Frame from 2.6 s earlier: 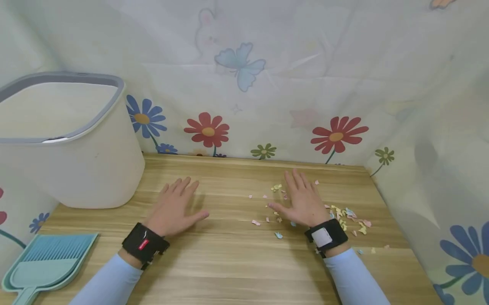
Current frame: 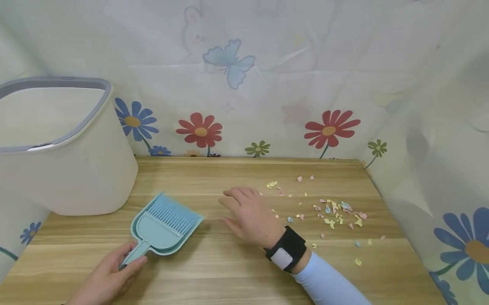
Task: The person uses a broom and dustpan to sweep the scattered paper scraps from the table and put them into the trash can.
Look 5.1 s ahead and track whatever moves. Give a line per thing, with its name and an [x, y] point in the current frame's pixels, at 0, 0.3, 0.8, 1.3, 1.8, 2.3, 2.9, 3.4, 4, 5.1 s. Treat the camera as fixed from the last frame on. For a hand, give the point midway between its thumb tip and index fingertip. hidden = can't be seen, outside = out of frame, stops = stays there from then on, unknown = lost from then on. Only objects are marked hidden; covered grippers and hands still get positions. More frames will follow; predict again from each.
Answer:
light blue dustpan: [163, 229] [191, 217] [205, 219] [206, 221] [191, 231] [213, 222] [214, 218] [219, 218] [225, 224] [228, 226]
light blue hand brush: [167, 224] [194, 214] [210, 220] [210, 221] [194, 221] [222, 191] [250, 194] [269, 208] [290, 207] [265, 199]
left hand: [154, 254] [185, 247] [199, 254] [201, 256] [204, 248] [206, 237] [201, 227] [204, 225] [212, 231] [214, 228]
right hand: [225, 208] [192, 243] [186, 256] [185, 258] [198, 224] [229, 186] [259, 180] [276, 192] [295, 193] [272, 197]

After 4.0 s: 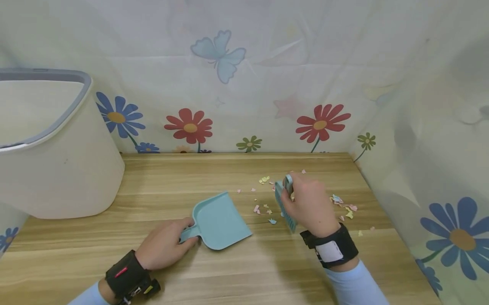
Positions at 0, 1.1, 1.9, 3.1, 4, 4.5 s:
light blue hand brush: [284, 203] [259, 196] [261, 200] [255, 189] [245, 195] [246, 201]
left hand: [205, 230] [207, 226] [208, 228] [204, 224] [200, 221] [200, 221]
right hand: [289, 189] [266, 193] [267, 190] [261, 187] [252, 194] [253, 192]

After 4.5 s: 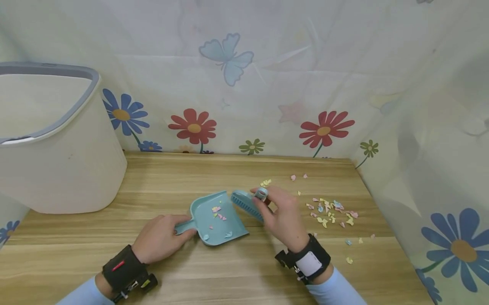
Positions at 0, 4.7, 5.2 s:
light blue dustpan: [216, 219] hidden [142, 149]
light blue hand brush: [248, 203] [276, 221] [276, 222]
right hand: [256, 195] [283, 206] [283, 207]

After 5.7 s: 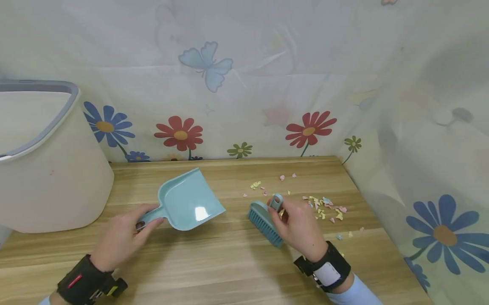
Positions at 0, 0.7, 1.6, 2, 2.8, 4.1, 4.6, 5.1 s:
light blue dustpan: [188, 201] [215, 226] [217, 227] [217, 227] [217, 225] [214, 223] stops
light blue hand brush: [265, 221] [266, 220] [259, 174] [252, 189] [270, 198] [243, 195] [242, 198] [239, 202]
left hand: [169, 212] [199, 231] [201, 231] [200, 230] [200, 230] [198, 229] stops
right hand: [272, 205] [274, 201] [266, 172] [257, 182] [270, 181] [247, 180] [243, 187] [244, 182]

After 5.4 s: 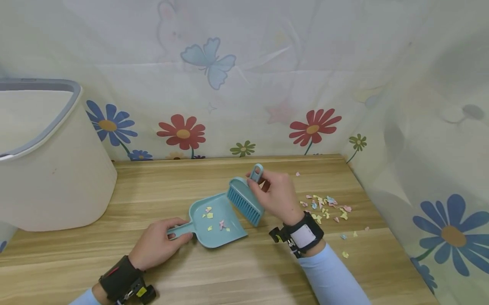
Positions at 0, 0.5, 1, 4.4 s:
light blue dustpan: [215, 222] [205, 211] [187, 189] [90, 129]
light blue hand brush: [247, 199] [251, 196] [258, 198] [285, 228]
left hand: [198, 226] [189, 215] [170, 200] [81, 169]
right hand: [251, 178] [256, 175] [261, 177] [289, 211]

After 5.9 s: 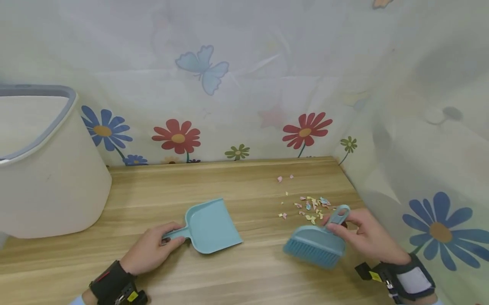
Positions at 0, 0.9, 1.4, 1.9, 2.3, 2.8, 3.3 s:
light blue hand brush: [316, 244] [278, 201] [298, 187] [294, 195] [273, 195] [274, 191] [266, 195]
colorful paper scraps: [313, 208] [313, 208] [313, 208] [280, 200] [259, 209] [261, 210] [253, 212]
right hand: [325, 223] [284, 192] [304, 173] [297, 180] [280, 181] [279, 185] [272, 186]

